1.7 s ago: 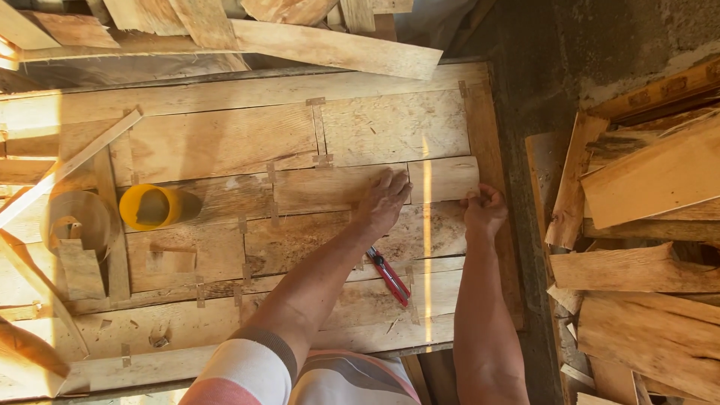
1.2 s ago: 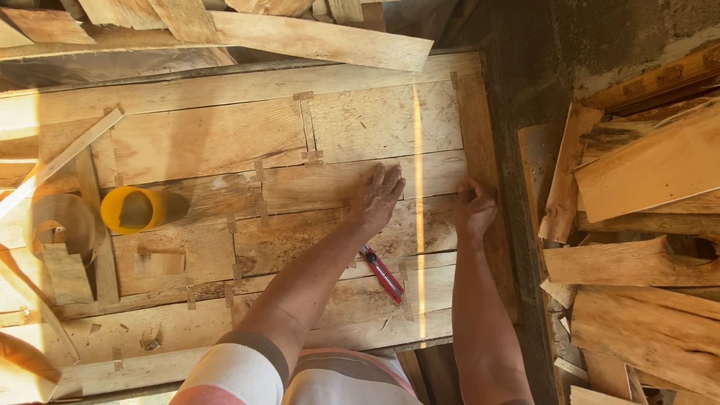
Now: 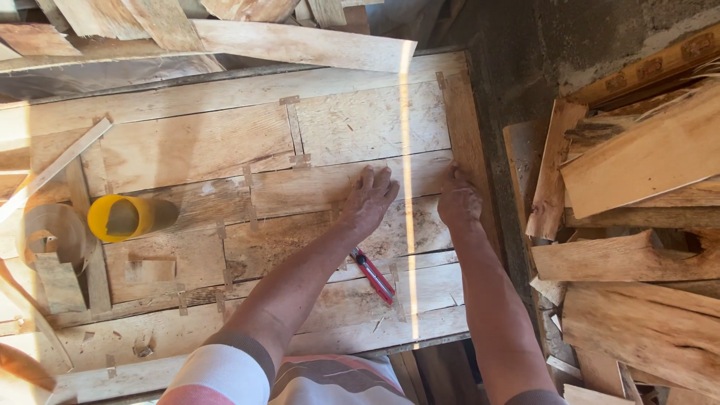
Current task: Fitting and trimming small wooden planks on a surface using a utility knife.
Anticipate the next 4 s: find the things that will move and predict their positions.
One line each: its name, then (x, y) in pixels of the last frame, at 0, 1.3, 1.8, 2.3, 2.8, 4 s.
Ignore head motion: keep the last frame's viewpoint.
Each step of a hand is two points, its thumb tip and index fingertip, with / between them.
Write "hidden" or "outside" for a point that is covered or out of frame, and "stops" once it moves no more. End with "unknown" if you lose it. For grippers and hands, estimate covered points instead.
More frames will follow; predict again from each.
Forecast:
small pale wooden plank: (421, 174) (418, 178) (399, 186) stops
red utility knife: (374, 276) (374, 276) (364, 275) (335, 277) (270, 304) (184, 326)
roll of brown paper tape: (53, 240) (53, 240) (53, 240) (53, 240) (53, 240) (63, 259)
left hand: (377, 203)/(393, 179) (374, 212)/(387, 201) outside outside (88, 327)/(67, 325) (82, 292)/(84, 287)
right hand: (445, 189)/(455, 161) (408, 244)/(410, 236) (370, 294)/(376, 275) (333, 300)/(338, 290) (271, 325)/(271, 311) (186, 346)/(185, 327)

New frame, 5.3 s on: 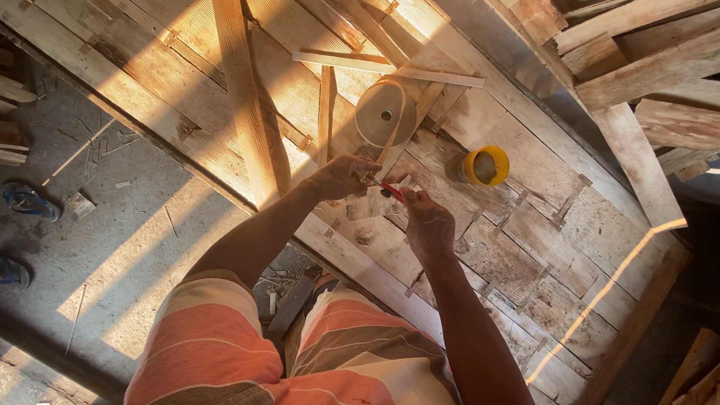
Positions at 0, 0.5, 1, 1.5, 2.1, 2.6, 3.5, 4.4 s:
red utility knife: (393, 191) (403, 206) (405, 220) (419, 233) (437, 249) stops
short strip of paper tape: hidden (380, 184) (397, 182) (414, 204) (455, 226) (470, 206) (486, 163) (524, 189)
left hand: (368, 189)/(381, 165) (377, 192)/(393, 149) (385, 187)/(385, 169) (415, 201)/(412, 204) (458, 214)/(453, 218) (479, 189)/(477, 181) (492, 186)/(443, 148) (496, 173)/(450, 150)
right hand: (417, 210)/(406, 188) (411, 218)/(414, 209) (411, 218)/(414, 210) (411, 202)/(408, 206) (452, 243)/(450, 247) (470, 224)/(464, 224) (486, 192)/(491, 196) (531, 203)/(534, 207)

